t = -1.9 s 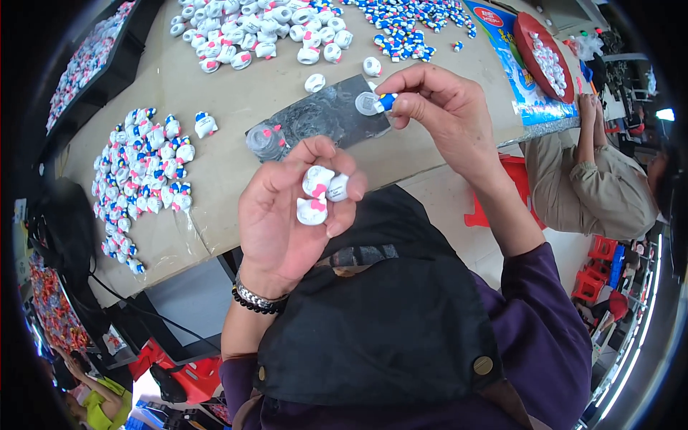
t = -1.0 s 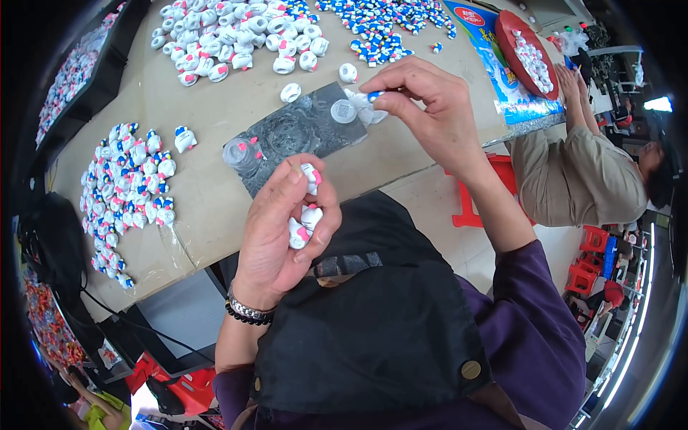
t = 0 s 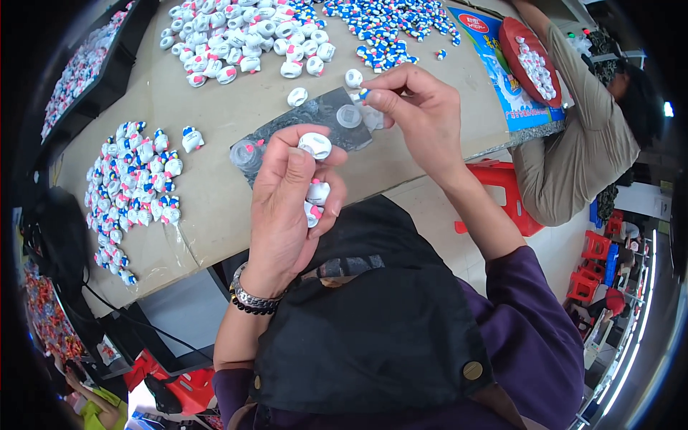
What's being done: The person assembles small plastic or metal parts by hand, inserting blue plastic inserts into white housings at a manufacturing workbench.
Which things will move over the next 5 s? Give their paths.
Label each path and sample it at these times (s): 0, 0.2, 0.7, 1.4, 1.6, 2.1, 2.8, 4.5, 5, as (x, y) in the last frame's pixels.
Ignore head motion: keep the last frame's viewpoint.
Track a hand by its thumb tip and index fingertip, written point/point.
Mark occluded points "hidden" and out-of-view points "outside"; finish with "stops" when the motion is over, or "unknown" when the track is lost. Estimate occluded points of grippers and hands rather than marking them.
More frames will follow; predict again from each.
blue and white plastic insert: (361, 95) (351, 126) (343, 155) hidden hidden hidden hidden hidden hidden
blue and white plastic insert: hidden hidden hidden (406, 64) (418, 61) (358, 107) (360, 99) hidden hidden
blue and white plastic insert: hidden hidden hidden hidden hidden hidden hidden (446, 55) (353, 114)
white housing with pink bow: (315, 145) (322, 143) (327, 160) (120, 178) hidden hidden hidden hidden hidden
white housing with pink bow: (318, 192) (324, 184) hidden hidden hidden (244, 211) (299, 168) (114, 177) hidden
white housing with pink bow: (312, 214) (321, 205) hidden hidden hidden (232, 262) (294, 223) hidden (236, 201)
left hand: (298, 143)/(325, 135) (312, 139)/(328, 129) (329, 163)/(326, 153) (118, 178)/(113, 172) (116, 172)/(103, 168) (216, 213)/(232, 175) (287, 166)/(311, 147) (114, 173)/(106, 170) (230, 211)/(230, 167)
right hand: (369, 101)/(366, 91) (361, 120)/(357, 115) (348, 153)/(346, 148) (408, 71)/(411, 59) (420, 64)/(420, 59) (367, 109)/(365, 101) (368, 101)/(364, 95) (437, 54)/(443, 52) (361, 114)/(361, 104)

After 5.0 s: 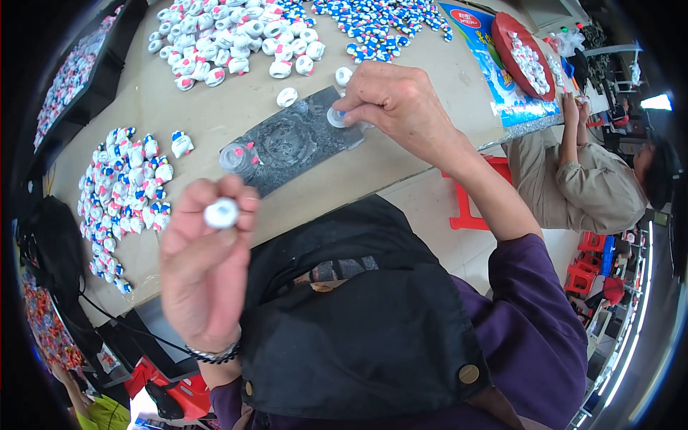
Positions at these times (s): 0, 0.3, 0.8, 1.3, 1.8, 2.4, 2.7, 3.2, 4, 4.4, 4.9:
blue and white plastic insert: (341, 114) (336, 116) (352, 97) (324, 160) hidden hidden hidden hidden hidden hidden hidden
blue and white plastic insert: hidden hidden hidden hidden hidden (387, 59) (390, 59) (388, 55) (365, 80) (360, 97) (373, 83)
white housing with pink bow: (221, 213) (277, 193) (297, 161) (311, 162) (301, 167) (84, 199) hidden hidden hidden hidden hidden
left hand: (216, 224)/(214, 177) (271, 208)/(277, 164) (273, 159)/(301, 140) (284, 150)/(314, 152) (284, 172)/(297, 154) (88, 192)/(76, 193) (208, 91)/(167, 58) (230, 74)/(212, 56) (206, 78)/(211, 54) (188, 86)/(191, 72) (61, 172)/(57, 139)
right hand: (349, 114)/(348, 103) (346, 118)/(347, 107) (356, 103)/(352, 94) (334, 160)/(328, 149) (320, 176)/(312, 167) (388, 65)/(390, 55) (389, 66)/(390, 53) (392, 54)/(383, 46) (371, 82)/(360, 72) (368, 100)/(363, 88) (375, 91)/(372, 76)

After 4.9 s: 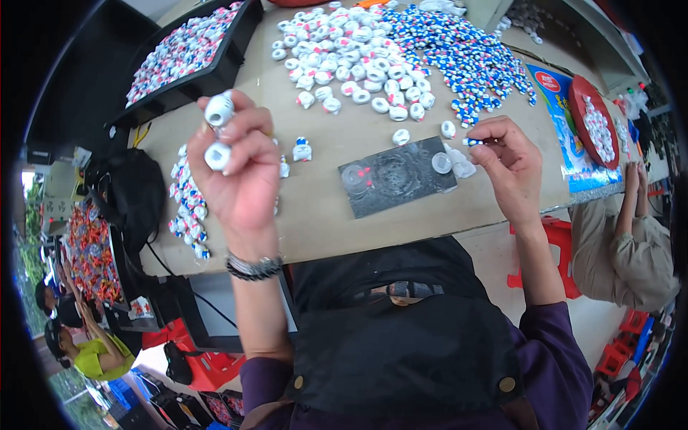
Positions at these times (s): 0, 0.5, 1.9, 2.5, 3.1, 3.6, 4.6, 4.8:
blue and white plastic insert: (473, 142) (453, 154) (443, 193) (374, 178) hidden hidden hidden hidden
blue and white plastic insert: hidden hidden hidden hidden hidden (474, 139) (452, 147) (457, 151)
white housing with pink bow: (219, 110) (292, 181) (427, 196) (362, 181) hidden hidden hidden hidden
white housing with pink bow: hidden hidden (406, 205) (340, 197) (209, 161) (370, 187) (416, 185) (424, 175)
white housing with pink bow: hidden (302, 208) hidden hidden hidden (374, 221) (407, 214) (419, 206)
white housing with pink bow: (218, 157) (297, 232) hidden hidden hidden (360, 242) (398, 233) (412, 224)
left hand: (200, 130)/(200, 102) (260, 173)/(304, 156) (443, 210)/(421, 189) (373, 192)/(354, 167) (224, 145)/(226, 131) (342, 180)/(389, 179) (407, 180)/(426, 178) (419, 173)/(430, 171)
right hand: (473, 148)/(473, 136) (463, 153)/(463, 142) (450, 189)/(450, 185) (461, 156)/(453, 133) (471, 124)/(467, 117) (479, 136)/(467, 124) (458, 153)/(454, 141) (460, 155)/(454, 143)

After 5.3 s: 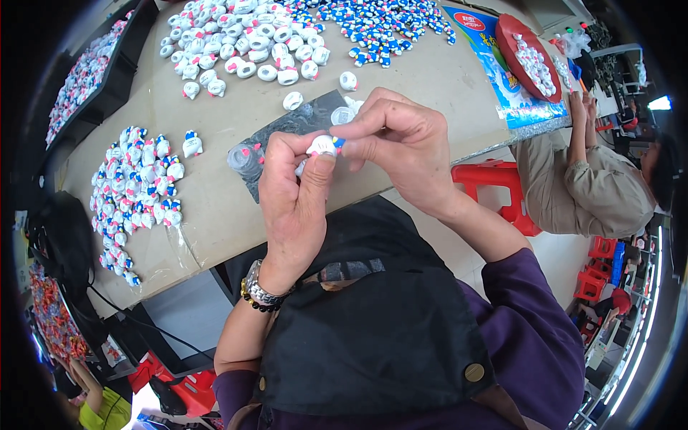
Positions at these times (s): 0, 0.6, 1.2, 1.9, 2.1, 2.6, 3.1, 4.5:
blue and white plastic insert: (338, 144) (181, 144) hidden hidden hidden hidden hidden hidden
blue and white plastic insert: hidden (386, 59) (377, 68) (371, 94) (358, 108) (349, 116) (358, 103) hidden
white housing with pink bow: (323, 147) (168, 152) hidden hidden hidden hidden hidden hidden
white housing with pink bow: (302, 169) (232, 176) (168, 187) (294, 168) (292, 179) (287, 176) (316, 142) hidden
white housing with pink bow: hidden hidden (175, 232) (277, 225) (282, 232) (281, 241) (314, 202) hidden
left hand: (324, 151)/(320, 149) (170, 157)/(171, 153) (154, 181)/(157, 152) (278, 172)/(310, 131) (282, 174)/(306, 145) (265, 170)/(305, 151) (311, 138)/(331, 132) (116, 171)/(107, 175)
right hand: (343, 143)/(338, 133) (391, 64)/(389, 47) (388, 62)/(377, 65) (376, 96)/(366, 85) (369, 108)/(358, 95) (363, 113)/(356, 108) (366, 99)/(359, 93) (369, 64)/(365, 55)

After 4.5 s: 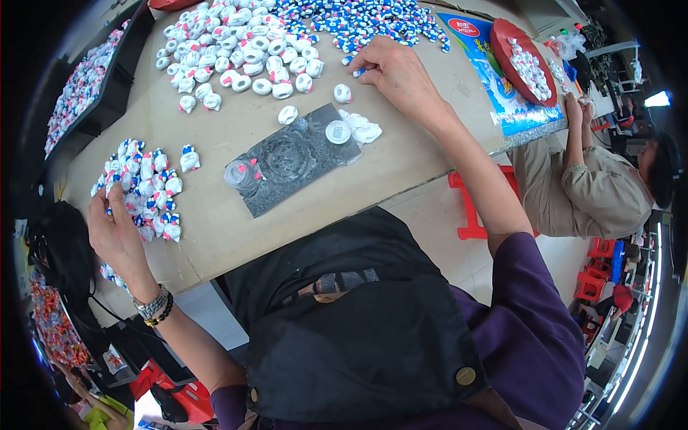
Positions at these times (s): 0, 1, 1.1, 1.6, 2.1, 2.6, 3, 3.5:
blue and white plastic insert: (359, 72) (375, 92) (372, 95) (347, 126) (342, 130) (351, 110) (332, 143) (329, 168)
white housing with pink bow: hidden (275, 194) (276, 196) (283, 193) (279, 189) (307, 157) (314, 154) (315, 173)
left hand: (115, 184)/(106, 187) (250, 200)/(269, 161) (250, 201)/(268, 161) (265, 202)/(278, 161) (255, 195)/(285, 170) (296, 157)/(317, 143) (302, 151)/(324, 139) (319, 178)/(321, 158)
right hand: (363, 75)/(359, 66) (383, 90)/(365, 84) (380, 93)/(362, 86) (357, 121)/(349, 111) (353, 125)/(344, 118) (358, 110)/(352, 103) (341, 143)/(335, 132) (329, 174)/(331, 165)

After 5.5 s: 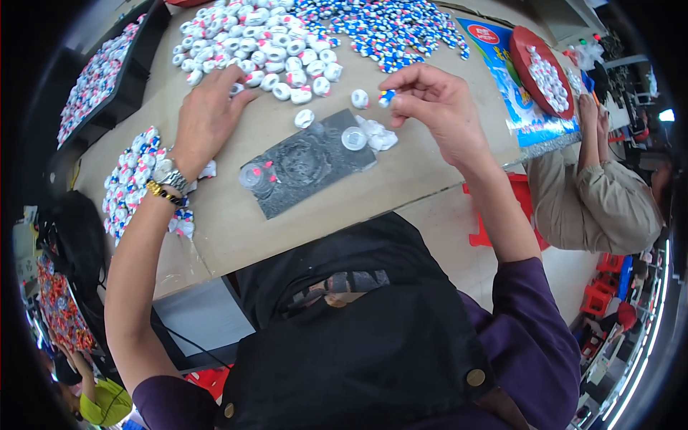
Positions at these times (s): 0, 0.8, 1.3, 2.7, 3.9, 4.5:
blue and white plastic insert: (387, 97) (397, 99) (391, 115) (367, 118) (327, 187) hidden
white housing with pink bow: hidden (273, 204) (286, 203) (308, 184) (317, 183) hidden
handful of white housings: hidden (274, 244) (290, 251) (309, 231) (333, 234) (152, 225)
left hand: (254, 93)/(242, 78) (242, 191)/(290, 162) (261, 201)/(302, 184) (284, 182)/(318, 165) (312, 187)/(326, 168) (129, 205)/(145, 169)
right hand: (393, 101)/(385, 89) (403, 103)/(392, 92) (396, 117)/(387, 105) (373, 124)/(369, 114) (334, 189)/(339, 184) (383, 69)/(384, 63)

